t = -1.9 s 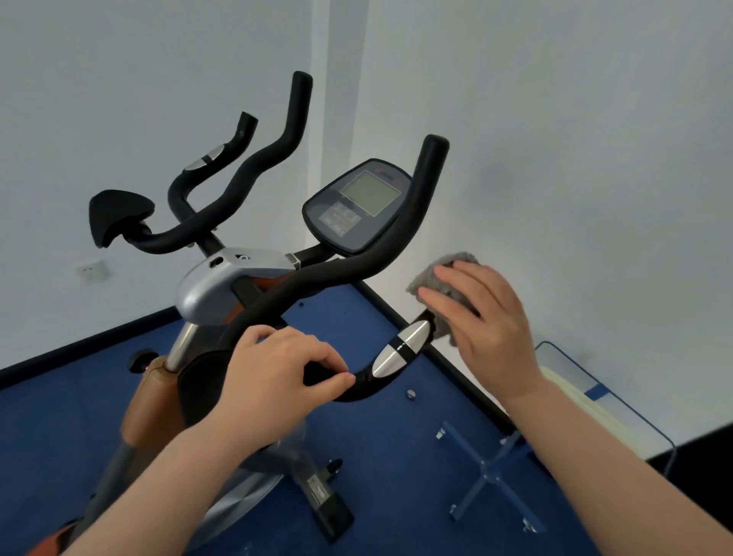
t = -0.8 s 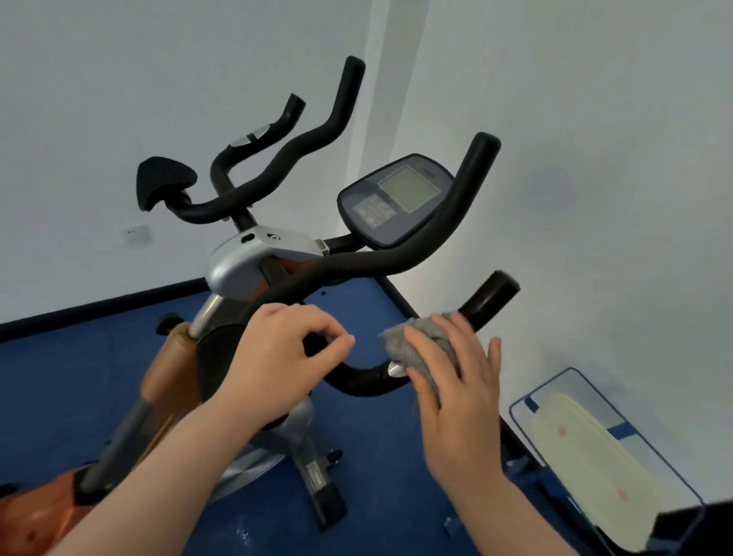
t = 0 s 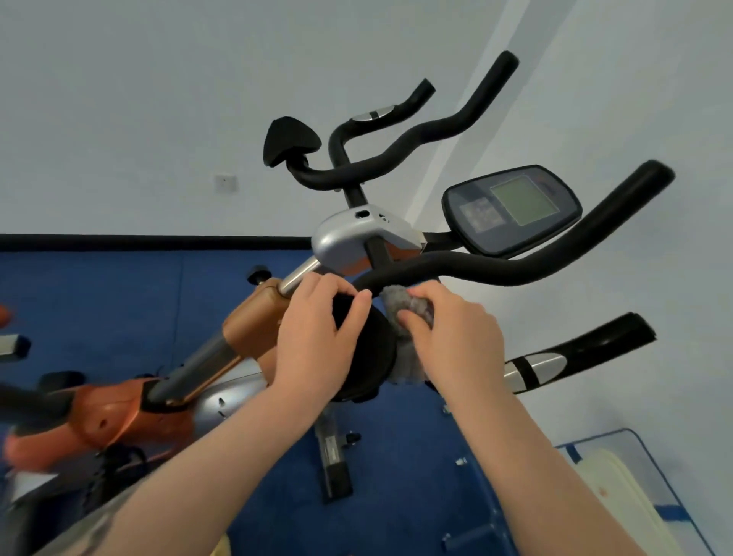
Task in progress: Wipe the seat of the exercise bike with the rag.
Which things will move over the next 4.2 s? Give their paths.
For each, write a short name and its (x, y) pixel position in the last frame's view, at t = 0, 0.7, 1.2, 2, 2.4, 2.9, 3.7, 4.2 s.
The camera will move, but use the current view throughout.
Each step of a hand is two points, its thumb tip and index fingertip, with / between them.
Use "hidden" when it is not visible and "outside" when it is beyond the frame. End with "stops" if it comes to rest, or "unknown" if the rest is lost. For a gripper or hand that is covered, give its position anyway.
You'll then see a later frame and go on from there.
grey cleaning rag: (405, 323) (417, 338) (377, 305) (383, 330) (351, 313) (315, 301) (352, 336) (352, 346)
left hand: (365, 292)/(358, 302) (351, 291)/(359, 303) (334, 290)/(348, 314) (334, 291)/(345, 312) (316, 316)/(324, 324) (312, 337)/(318, 310) (306, 331)/(328, 295) (339, 302)/(361, 292)
right hand: (399, 308)/(405, 292) (433, 311)/(424, 296) (379, 304)/(384, 295) (377, 319)/(382, 309) (353, 272)/(349, 293) (310, 306)/(298, 275) (348, 335)/(350, 312) (338, 357)/(344, 328)

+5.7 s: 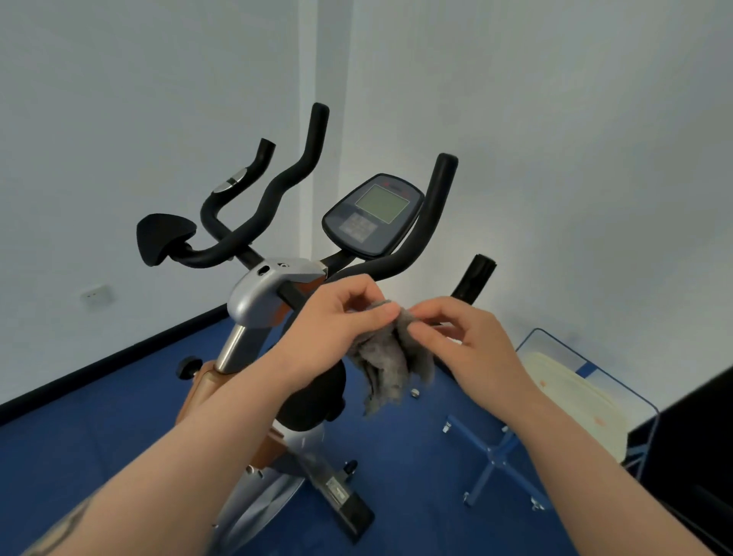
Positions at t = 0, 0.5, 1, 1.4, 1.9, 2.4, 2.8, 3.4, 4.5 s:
grey cleaning rag: (387, 355) (418, 337) (409, 328) (429, 364) (410, 355) (420, 343) (427, 337) (448, 310) (459, 295)
left hand: (395, 307)/(381, 318) (396, 320)/(390, 322) (402, 354)/(434, 336) (409, 326)/(394, 323) (399, 328)/(382, 349) (383, 330)/(377, 344) (362, 340)/(368, 340) (394, 340)/(393, 356) (399, 333)/(401, 352)
right hand: (410, 325)/(402, 318) (450, 288)/(446, 292) (418, 311)/(411, 298) (414, 299)/(396, 301) (431, 341)/(406, 329) (418, 359)/(394, 346) (400, 340)/(395, 344) (432, 317)/(416, 310) (456, 287)/(441, 278)

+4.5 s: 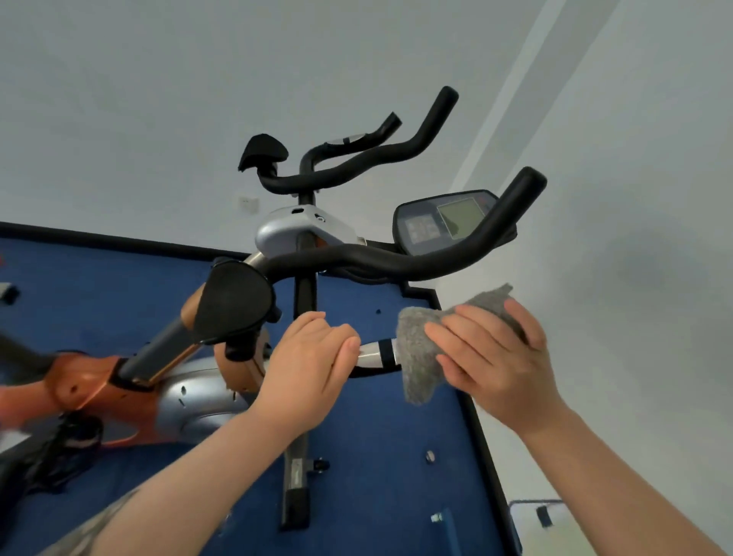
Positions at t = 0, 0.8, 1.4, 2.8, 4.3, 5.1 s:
grey cleaning rag: (444, 338) (332, 341) (304, 308) (431, 340) (304, 310) (282, 261)
left hand: (345, 328)/(345, 354) (271, 262)/(275, 286) (270, 266)/(265, 284) (271, 272)/(275, 283) (257, 260)/(252, 273) (245, 254)/(248, 264)
right hand: (445, 327)/(437, 307) (304, 345)/(337, 353) (295, 287)/(314, 301) (422, 344)/(439, 324) (292, 331)/(310, 285) (295, 276)/(271, 255)

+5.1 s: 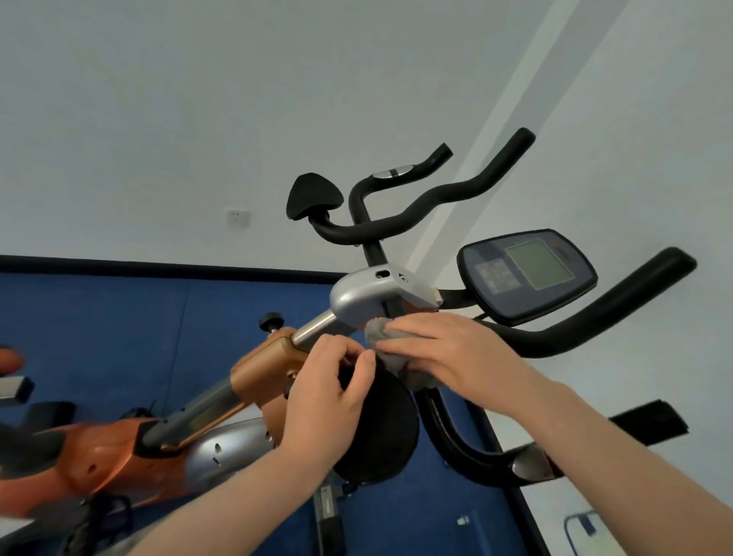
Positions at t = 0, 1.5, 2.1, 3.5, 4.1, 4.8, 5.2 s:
grey cleaning rag: (395, 346) (495, 333) (577, 318) (631, 322) (614, 330) (523, 308) (403, 297)
left hand: (371, 353)/(373, 362) (448, 341)/(464, 306) (512, 322)/(529, 312) (544, 321)/(549, 329) (510, 325)/(522, 324) (402, 331)/(415, 320) (365, 344)/(398, 330)
right hand: (412, 362)/(382, 340) (487, 352)/(485, 321) (574, 338)/(564, 309) (623, 319)/(619, 297) (595, 306)/(587, 295) (511, 309)/(516, 295) (388, 299)/(383, 287)

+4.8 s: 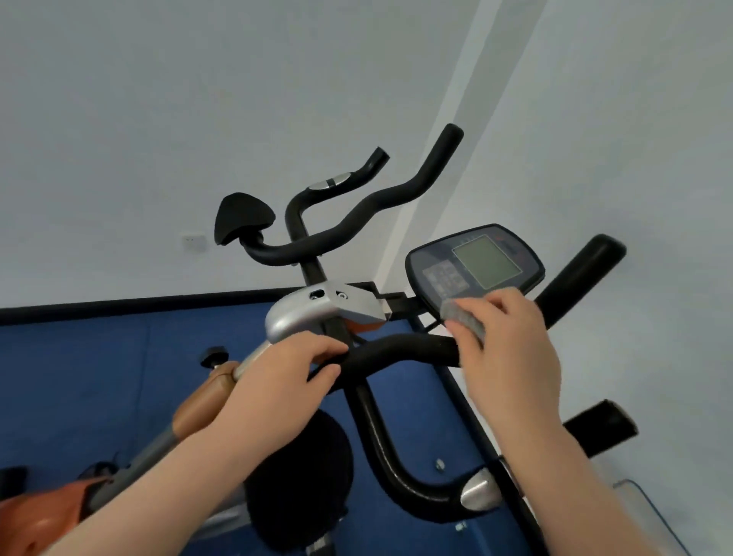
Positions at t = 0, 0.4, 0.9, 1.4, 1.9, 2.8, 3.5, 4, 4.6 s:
grey cleaning rag: (462, 316) (337, 319) (349, 327) (353, 324) (343, 330) (356, 289) (457, 256) (441, 265) (435, 273)
left hand: (337, 358)/(350, 343) (297, 377)/(328, 359) (297, 376)/(324, 361) (296, 375)/(323, 363) (298, 378)/(323, 365) (286, 274)/(299, 269) (360, 264)/(364, 275) (359, 268)/(359, 282) (362, 267)/(361, 281)
right hand: (448, 319)/(453, 303) (319, 324)/(315, 310) (333, 332)/(322, 332) (325, 332)/(323, 332) (327, 348)/(322, 350) (354, 304)/(349, 295) (449, 256)/(458, 245) (433, 274)/(436, 241) (425, 289)/(427, 251)

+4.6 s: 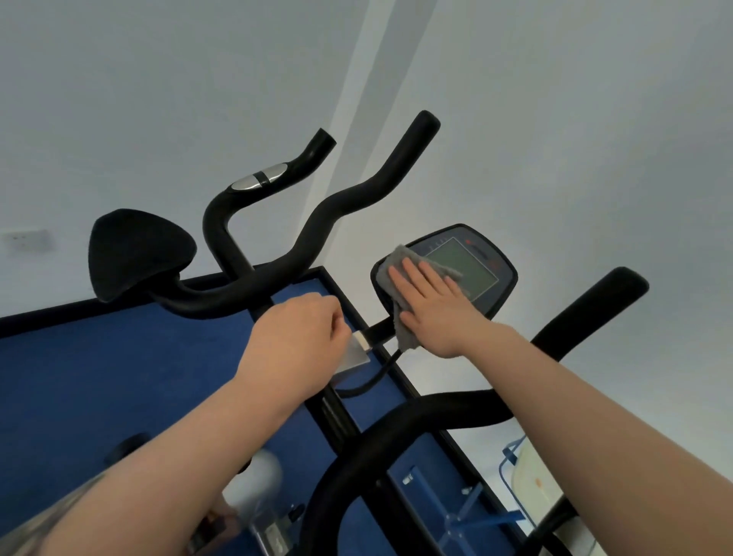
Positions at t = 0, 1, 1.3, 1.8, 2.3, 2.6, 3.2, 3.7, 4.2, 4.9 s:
grey cleaning rag: (410, 289) (403, 282) (471, 278) (390, 284) (463, 294) (469, 298) (429, 232) (396, 308) (392, 282) (442, 283)
right hand: (401, 309)/(397, 263) (384, 301)/(392, 252) (441, 294)/(475, 251) (372, 305)/(365, 260) (421, 311)/(478, 269) (430, 290)/(497, 284) (409, 237)/(413, 217) (404, 341)/(372, 295) (380, 303)/(375, 254) (413, 299)/(446, 257)

